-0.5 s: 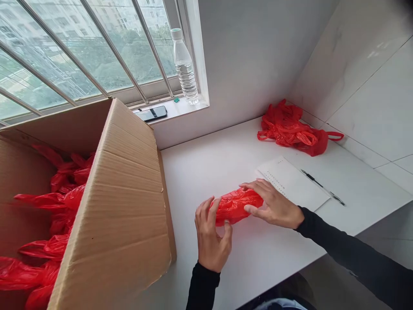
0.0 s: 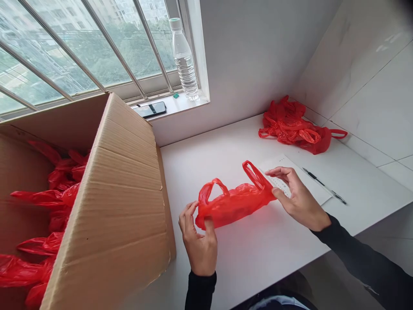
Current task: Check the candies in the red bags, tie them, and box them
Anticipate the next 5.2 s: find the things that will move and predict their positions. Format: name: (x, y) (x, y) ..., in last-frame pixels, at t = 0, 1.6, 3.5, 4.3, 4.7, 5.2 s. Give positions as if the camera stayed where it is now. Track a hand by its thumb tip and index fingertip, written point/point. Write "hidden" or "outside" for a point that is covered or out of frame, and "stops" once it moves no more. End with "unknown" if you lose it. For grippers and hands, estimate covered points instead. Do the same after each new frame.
red plastic bag of candies: (234, 205) (234, 213) (244, 216) (251, 199) (263, 203) (250, 235)
left hand: (207, 214)/(202, 203) (212, 227)/(207, 212) (220, 200)/(217, 192) (210, 226)/(206, 223) (201, 208)/(203, 210) (273, 236)/(268, 241)
right hand: (275, 189)/(272, 177) (247, 185)/(246, 190) unknown

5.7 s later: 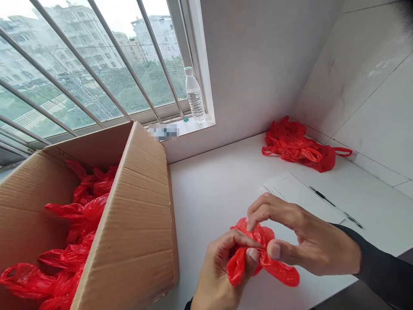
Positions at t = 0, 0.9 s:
left hand: (260, 248)/(259, 259) (234, 244)/(238, 219)
right hand: (264, 255)/(252, 240) (245, 221)/(242, 224)

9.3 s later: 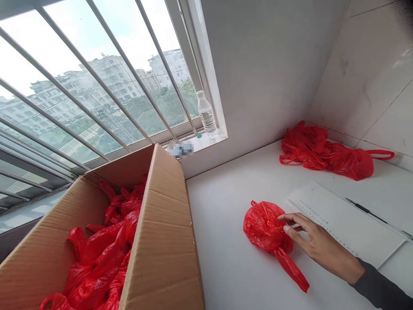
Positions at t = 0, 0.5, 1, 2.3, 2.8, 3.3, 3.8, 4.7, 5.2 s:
red plastic bag of candies: (267, 227) (267, 227) (267, 227) (268, 233) (272, 232) (277, 236) (279, 244) (272, 238) (270, 242)
right hand: (286, 226)/(279, 221) (286, 228)/(280, 222) (290, 230)/(280, 221) (296, 226)/(290, 211) (319, 238)/(304, 223) (347, 267)/(320, 259) (343, 275)/(317, 274) (296, 256)/(280, 250) (281, 258)/(273, 249)

